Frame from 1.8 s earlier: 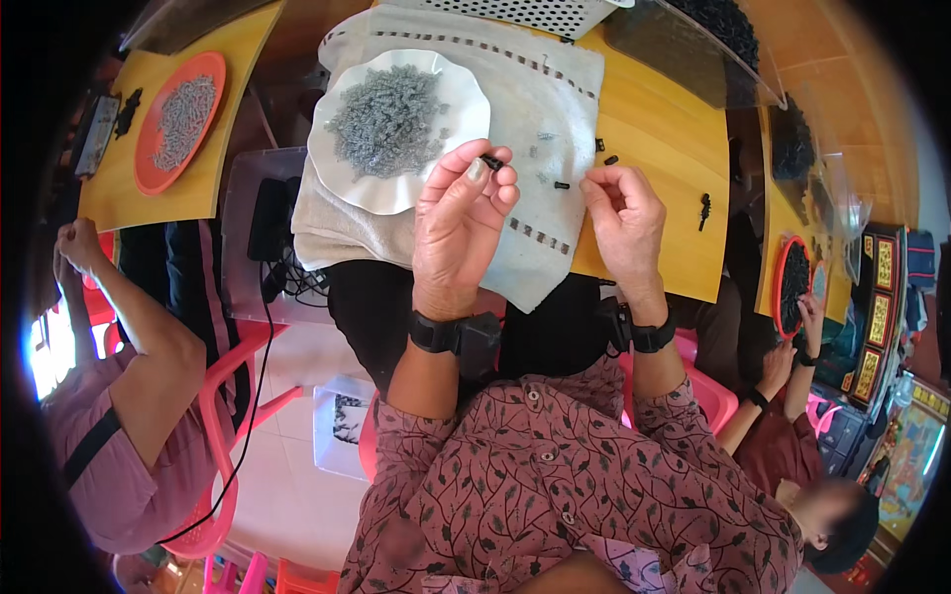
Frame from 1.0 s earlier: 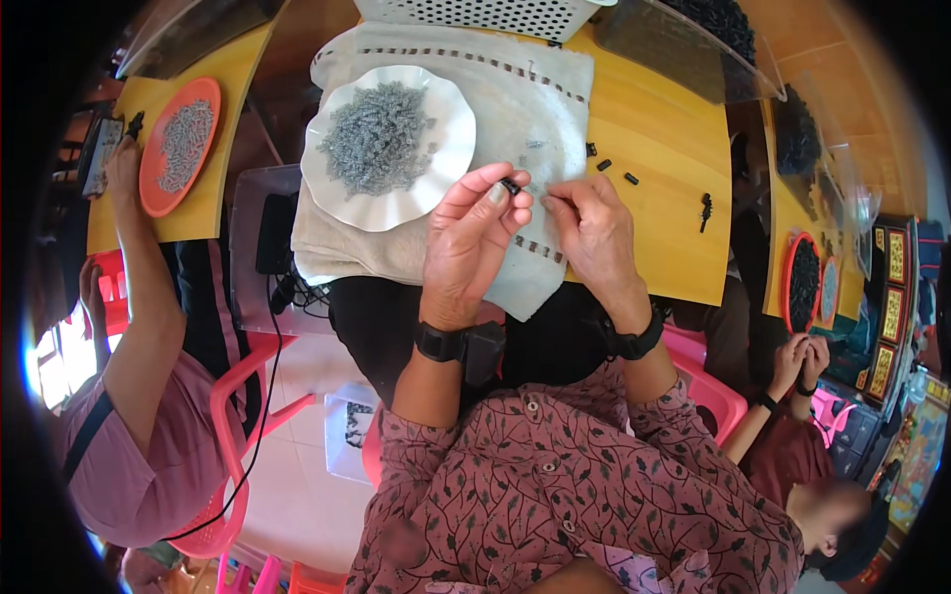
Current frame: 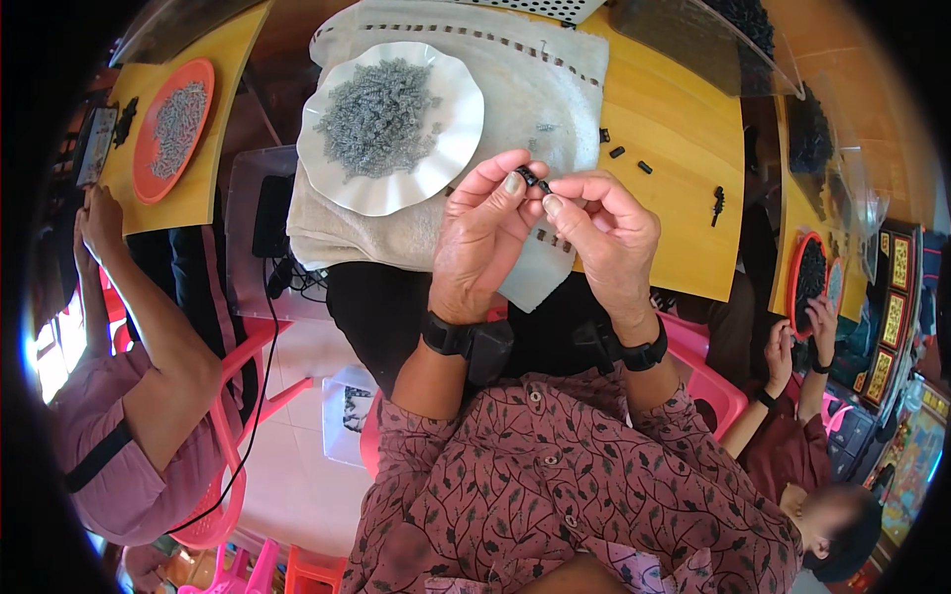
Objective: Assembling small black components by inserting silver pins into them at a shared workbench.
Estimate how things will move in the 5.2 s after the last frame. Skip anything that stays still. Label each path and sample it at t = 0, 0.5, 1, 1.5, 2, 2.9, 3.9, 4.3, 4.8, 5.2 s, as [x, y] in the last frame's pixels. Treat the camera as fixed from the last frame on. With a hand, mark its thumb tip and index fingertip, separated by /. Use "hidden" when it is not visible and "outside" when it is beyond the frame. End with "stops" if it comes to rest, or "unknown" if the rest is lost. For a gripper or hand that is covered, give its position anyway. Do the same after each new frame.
small black plastic housing: [526, 175] [527, 175] [537, 179] [535, 179] [530, 176] [533, 176] [549, 188] [558, 186] [530, 166] [538, 142]
small black plastic insert: [544, 187] [539, 184] [545, 185] [544, 187] [539, 187] [540, 188] [547, 195] [555, 192] [531, 172] [530, 147]
left hand: [510, 181]/[521, 154] [512, 179]/[521, 154] [523, 183]/[531, 158] [517, 181]/[530, 157] [515, 181]/[528, 154] [516, 178]/[531, 156] [543, 215]/[547, 159] [549, 206]/[556, 163] [525, 177]/[531, 149] [520, 144]/[533, 129]
right hand: [556, 204]/[557, 189] [551, 200]/[552, 189] [554, 198]/[559, 189] [550, 198]/[563, 186] [544, 199]/[561, 187] [548, 197]/[566, 181] [538, 210]/[565, 178] [557, 206]/[577, 174] [573, 209]/[586, 179] [561, 195]/[568, 186]

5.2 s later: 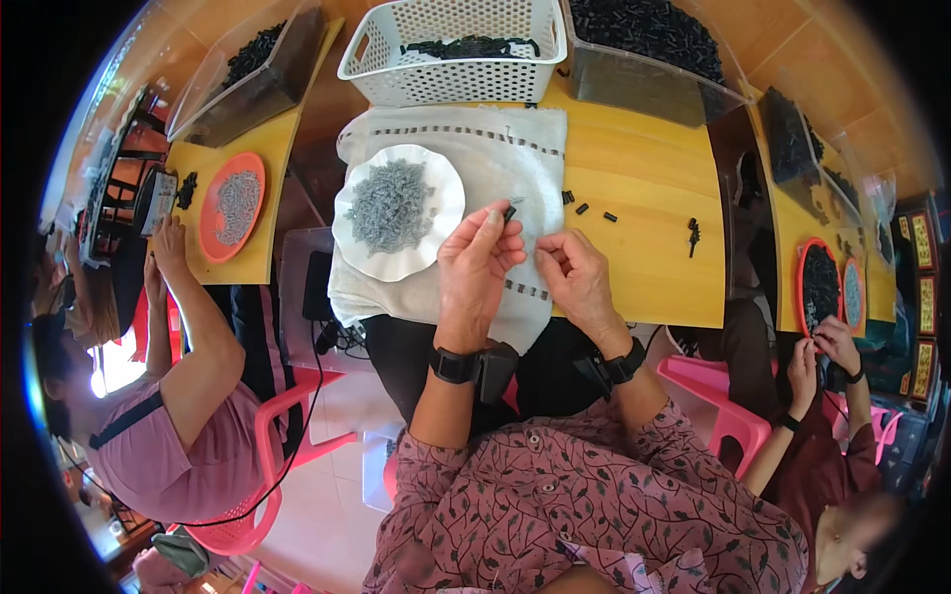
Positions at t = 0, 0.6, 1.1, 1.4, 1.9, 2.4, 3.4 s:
left hand: [492, 218]/[504, 204] [434, 57]/[442, 58] [466, 84]/[479, 86] [507, 225]/[513, 212] [512, 265]/[521, 247] unknown
right hand: [541, 255]/[545, 246] [540, 257]/[542, 248] [542, 259]/[543, 252] [545, 256]/[546, 248] [574, 210]/[577, 199] [571, 213]/[575, 200] [513, 277]/[510, 264]

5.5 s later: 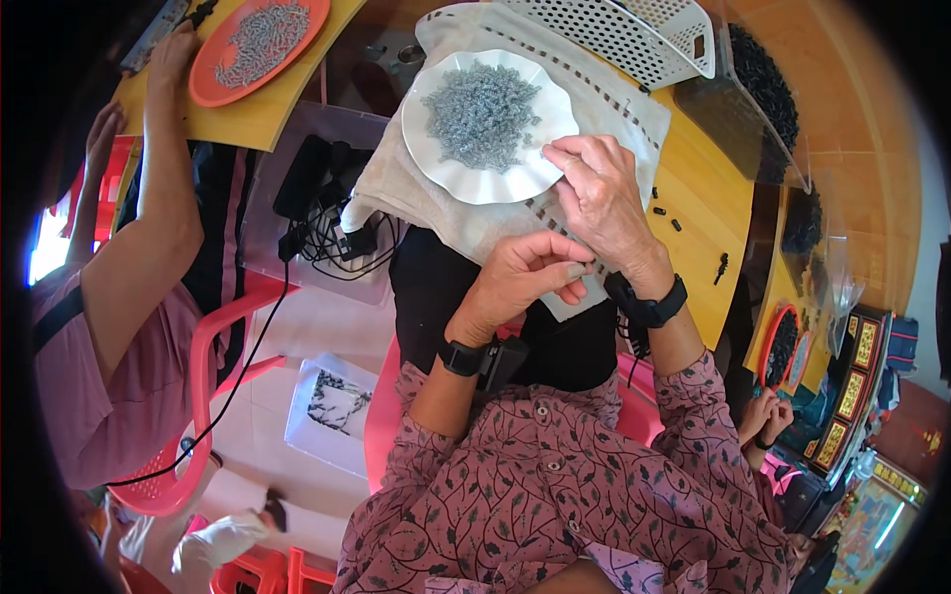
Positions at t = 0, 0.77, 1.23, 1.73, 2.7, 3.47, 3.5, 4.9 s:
small black plastic housing: [590, 267] [589, 265] [589, 267] [584, 265] [574, 250] [573, 246] [574, 247] [588, 261]
left hand: [577, 268]/[587, 258] [577, 268]/[588, 258] [576, 269]/[588, 259] [574, 266]/[586, 258] [565, 257]/[578, 235] [561, 252]/[574, 228] [562, 252]/[575, 230] [577, 259]/[594, 251]
right hand: [571, 179]/[552, 156] [573, 178]/[540, 146] [562, 173]/[537, 148] [557, 180]/[531, 157] [569, 189]/[561, 179] [605, 257]/[603, 241] [605, 257]/[604, 242] [609, 267]/[609, 245]

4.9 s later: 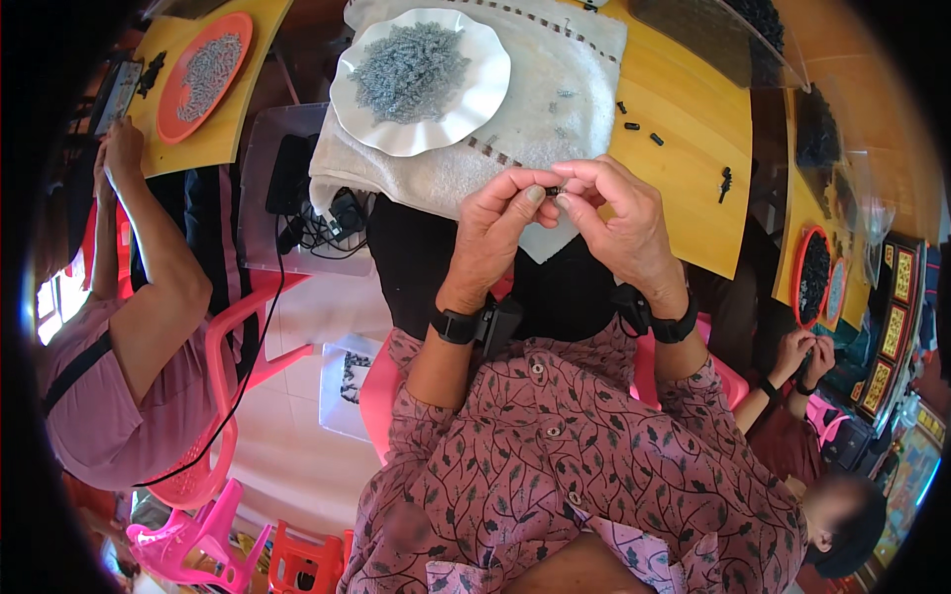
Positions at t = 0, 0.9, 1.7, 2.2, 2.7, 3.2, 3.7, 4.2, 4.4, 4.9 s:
small black plastic housing: [550, 192] [556, 185] [555, 181] [558, 180] [555, 180] [556, 179] [545, 173] [535, 173] [540, 175] [544, 178]
small black plastic insert: [621, 107] [621, 107] [621, 107] [621, 107] [621, 107] [606, 135] [587, 171] [556, 181] stops
small black plastic piece: [655, 138] [655, 138] [651, 140] [629, 135] [584, 139] stops
left hand: [538, 191]/[557, 181] [539, 183]/[554, 170] [537, 177]/[551, 164] [537, 178]/[553, 166] [540, 180]/[553, 163] [554, 190]/[556, 161] [537, 184]/[544, 156] [520, 180]/[530, 157] [524, 182]/[535, 158] [531, 184]/[539, 160]
right hand: [573, 193]/[565, 169] [567, 198]/[574, 187] [657, 150]/[660, 143] [626, 147]/[634, 142] [627, 110]/[623, 102] [625, 122]/[625, 112] [594, 183]/[592, 163] [565, 192]/[567, 181] stops

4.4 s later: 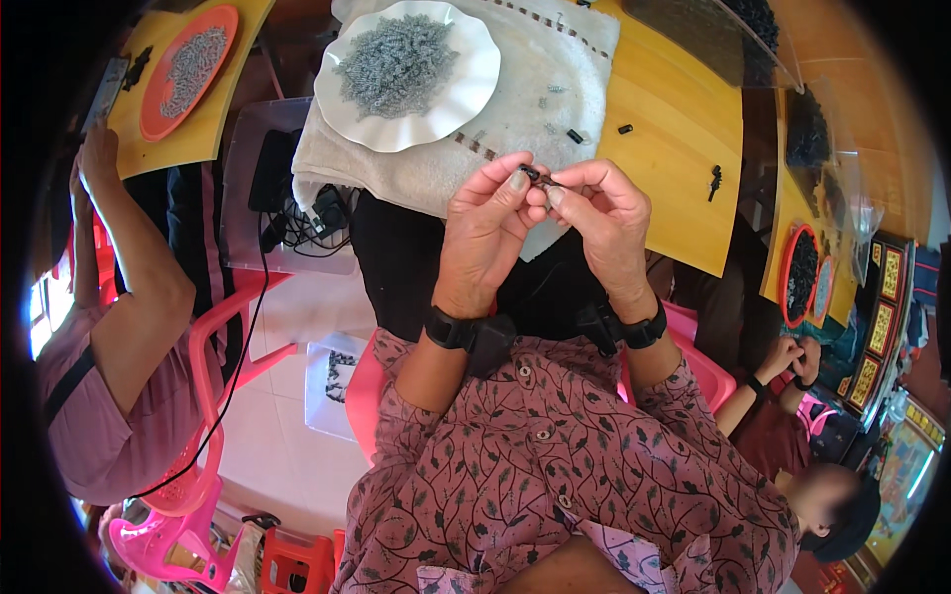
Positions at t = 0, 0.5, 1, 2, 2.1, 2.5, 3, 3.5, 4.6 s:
small black plastic insert: [545, 181] [545, 185] [545, 182] [536, 192] [534, 194] [533, 192] [535, 199] [533, 191] hidden
left hand: [513, 179]/[525, 155] [520, 181]/[529, 157] [523, 182]/[530, 158] [515, 185]/[528, 161] [516, 185]/[529, 162] [518, 187]/[522, 152] [530, 215]/[530, 168] [531, 207]/[534, 164] outside
right hand: [556, 190]/[559, 181] [558, 192]/[560, 185] [554, 190]/[560, 186] [541, 203]/[550, 191] [541, 201]/[549, 181] [535, 206]/[538, 168] [534, 209]/[545, 183] [534, 203]/[547, 179] [551, 177]/[549, 163]

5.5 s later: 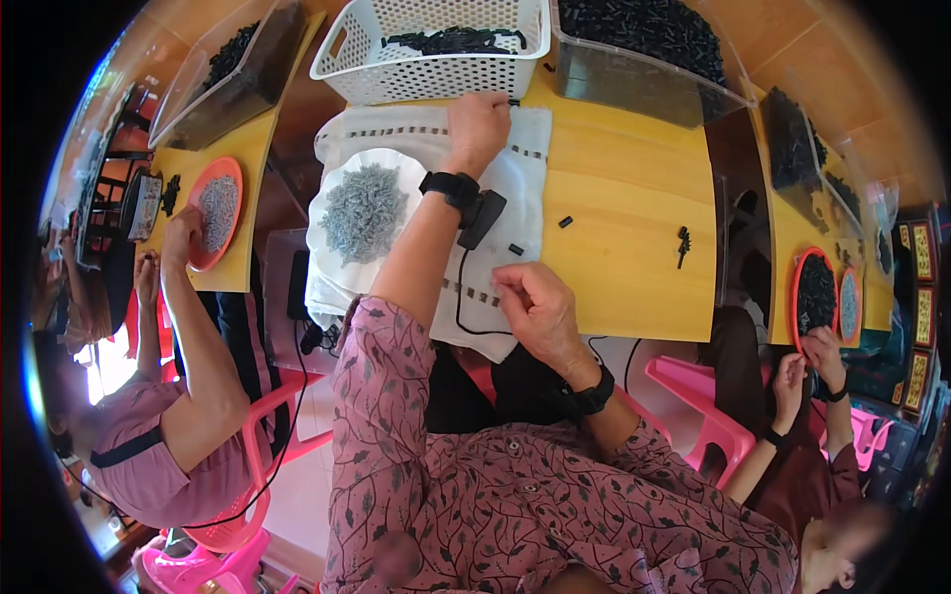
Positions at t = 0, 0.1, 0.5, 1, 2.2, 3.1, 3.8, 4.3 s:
small black plastic piece: [565, 221] [565, 221] [565, 221] [565, 221] hidden [510, 276] [573, 42] hidden
small black plastic piece: [516, 249] [516, 249] [516, 249] [516, 249] hidden [503, 287] [572, 40] hidden
small black plastic piece: [514, 102] [514, 102] hidden hidden [525, 259] [504, 272] [569, 38] hidden
left hand: [507, 101]/[508, 98] [511, 100]/[511, 102] [527, 104]/[505, 109] [498, 93]/[493, 99] [513, 259]/[519, 255] [468, 250]/[511, 245] outside/[567, 3] outside
right hand: [505, 289]/[504, 278] [506, 289]/[504, 279] [511, 287]/[507, 276] [508, 292]/[505, 279] [568, 237]/[562, 226] [522, 275]/[519, 260] [521, 282]/[522, 273] [524, 280]/[524, 269]

